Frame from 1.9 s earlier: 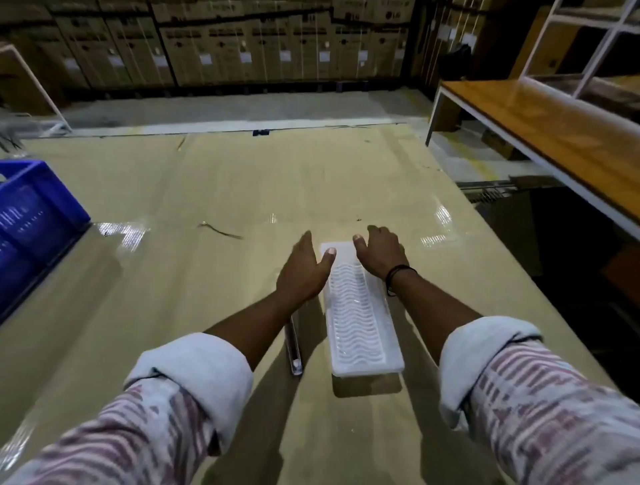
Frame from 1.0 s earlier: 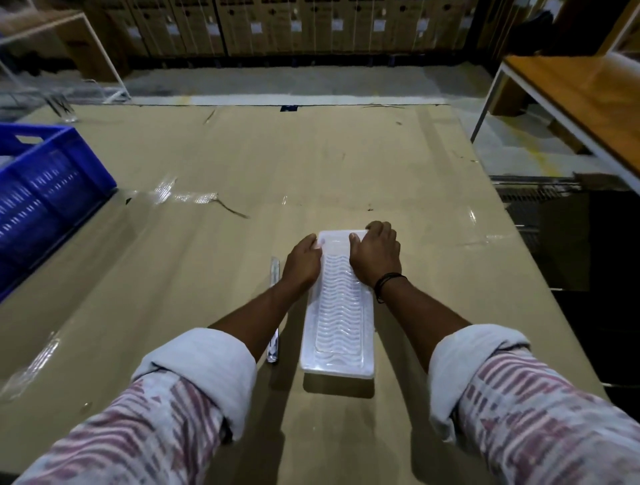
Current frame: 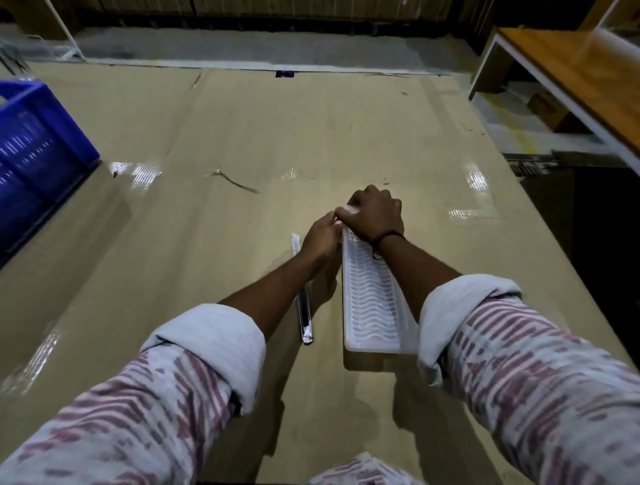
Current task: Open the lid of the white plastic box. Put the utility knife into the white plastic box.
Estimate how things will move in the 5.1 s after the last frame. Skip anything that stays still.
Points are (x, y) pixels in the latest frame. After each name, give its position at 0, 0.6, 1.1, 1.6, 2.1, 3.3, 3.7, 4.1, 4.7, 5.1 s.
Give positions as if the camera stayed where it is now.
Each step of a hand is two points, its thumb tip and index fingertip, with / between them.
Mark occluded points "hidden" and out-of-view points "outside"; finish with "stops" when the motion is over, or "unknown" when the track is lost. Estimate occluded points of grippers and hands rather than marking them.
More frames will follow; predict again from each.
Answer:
left hand: (338, 229)/(348, 218) (344, 226)/(336, 218) (339, 258)/(349, 253) (345, 263)/(355, 258) (352, 254)/(353, 255) (345, 257)/(345, 260) (342, 263)/(341, 263) (302, 292)/(293, 301) (294, 298)/(281, 304) (287, 303)/(280, 302)
right hand: (338, 209)/(350, 209) (344, 204)/(356, 199) (333, 269)/(375, 236) (339, 278)/(371, 240) (424, 244)/(408, 233) (399, 265)/(404, 244) (403, 271)/(401, 250) (382, 275)/(398, 246) (309, 289)/(312, 280) (289, 276)/(301, 276)

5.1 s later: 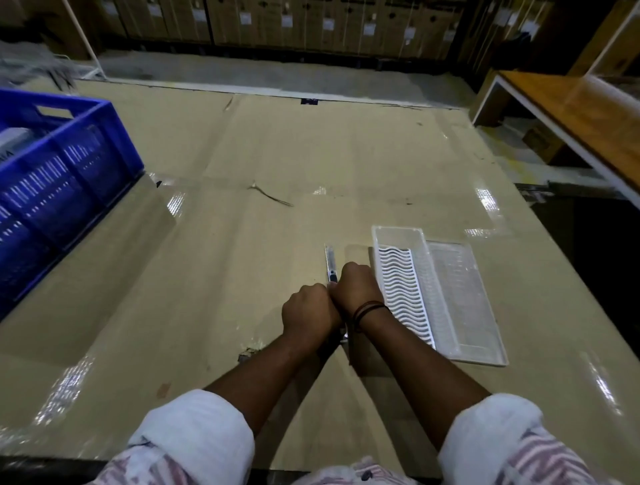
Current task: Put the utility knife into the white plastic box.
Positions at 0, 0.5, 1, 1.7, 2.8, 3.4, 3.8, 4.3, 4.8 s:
silver utility knife: (335, 290) (335, 290) (334, 290) (368, 243) (393, 252) (397, 255) (407, 240) (414, 248) (420, 256)
left hand: (330, 305)/(323, 304) (334, 308)/(327, 306) (334, 298)/(333, 312) (389, 306)/(364, 241) (412, 302)/(390, 234) (414, 306)/(391, 235) (417, 292)/(399, 232) (424, 297)/(403, 230) (423, 306)/(408, 241)
right hand: (332, 280)/(342, 281) (327, 282)/(337, 281) (330, 272)/(336, 286) (369, 226)/(362, 233) (395, 261)/(387, 228) (400, 268)/(392, 228) (405, 253)/(395, 242) (409, 260)/(401, 241) (414, 269)/(404, 254)

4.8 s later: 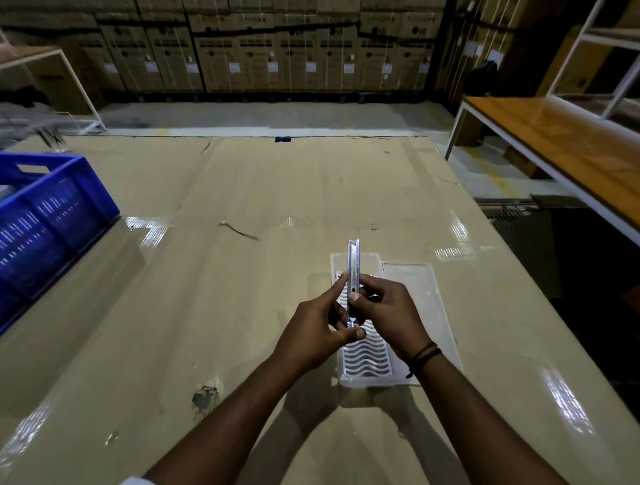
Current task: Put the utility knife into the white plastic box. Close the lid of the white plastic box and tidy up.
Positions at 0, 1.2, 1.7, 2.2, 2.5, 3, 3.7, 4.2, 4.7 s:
silver utility knife: (354, 283) (354, 314) (355, 317) stops
left hand: (365, 333)/(348, 268) (351, 346)/(339, 293) (352, 346)/(338, 294) (352, 346)/(338, 294) (349, 345)/(338, 293) (342, 343)/(332, 291) (340, 343)/(330, 292) (320, 337)/(324, 303) (328, 332)/(323, 309)
right hand: (356, 296)/(345, 282) (350, 336)/(354, 313) (361, 324)/(362, 313) (408, 323)/(433, 312) (398, 336)/(434, 327) (411, 336)/(446, 307) (352, 306)/(356, 294) (326, 318)/(340, 305) (356, 311)/(372, 290)

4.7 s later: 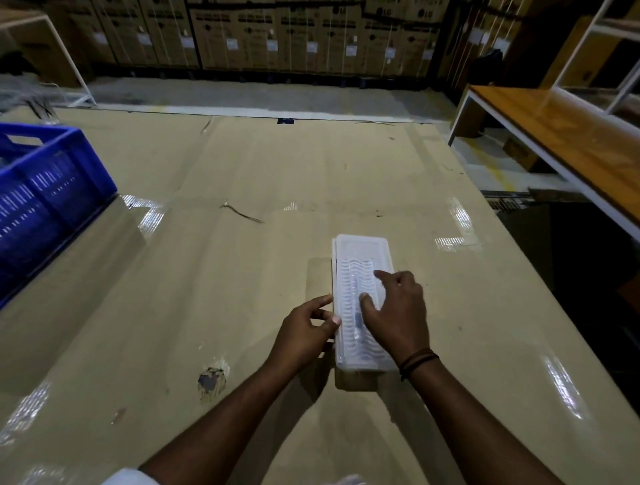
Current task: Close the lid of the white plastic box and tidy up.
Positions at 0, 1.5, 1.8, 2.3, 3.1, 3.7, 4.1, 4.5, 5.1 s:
left hand: (337, 316)/(331, 294) (344, 358)/(335, 354) (346, 371)/(336, 340) (347, 358)/(336, 353) (337, 289)/(337, 298) (337, 265)/(339, 274) (336, 263)/(339, 269) (336, 230)/(340, 231) (334, 237)/(337, 240)
right hand: (366, 296)/(381, 276) (402, 352)/(399, 343) (401, 346)/(401, 335) (398, 342)/(398, 348) (391, 294)/(390, 308) (389, 266)/(392, 281) (385, 263)/(390, 271) (376, 231)/(381, 240) (375, 234)/(377, 243)

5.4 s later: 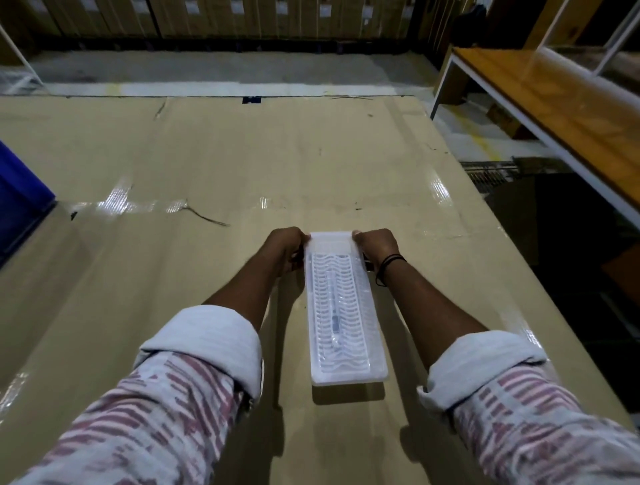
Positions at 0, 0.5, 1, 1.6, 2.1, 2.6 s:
white plastic box with hinged lid: (342, 305) (340, 306) (340, 308) (328, 300) (323, 294) (321, 295)
left hand: (308, 242)/(310, 244) (308, 277)/(311, 290) (308, 297)/(314, 306) (296, 290)/(300, 299) (295, 280)/(287, 276) (310, 288)/(299, 260)
right hand: (352, 233)/(355, 247) (361, 272)/(371, 294) (363, 286)/(368, 300) (351, 277)/(354, 292) (343, 281)/(349, 266) (328, 287)/(332, 259)

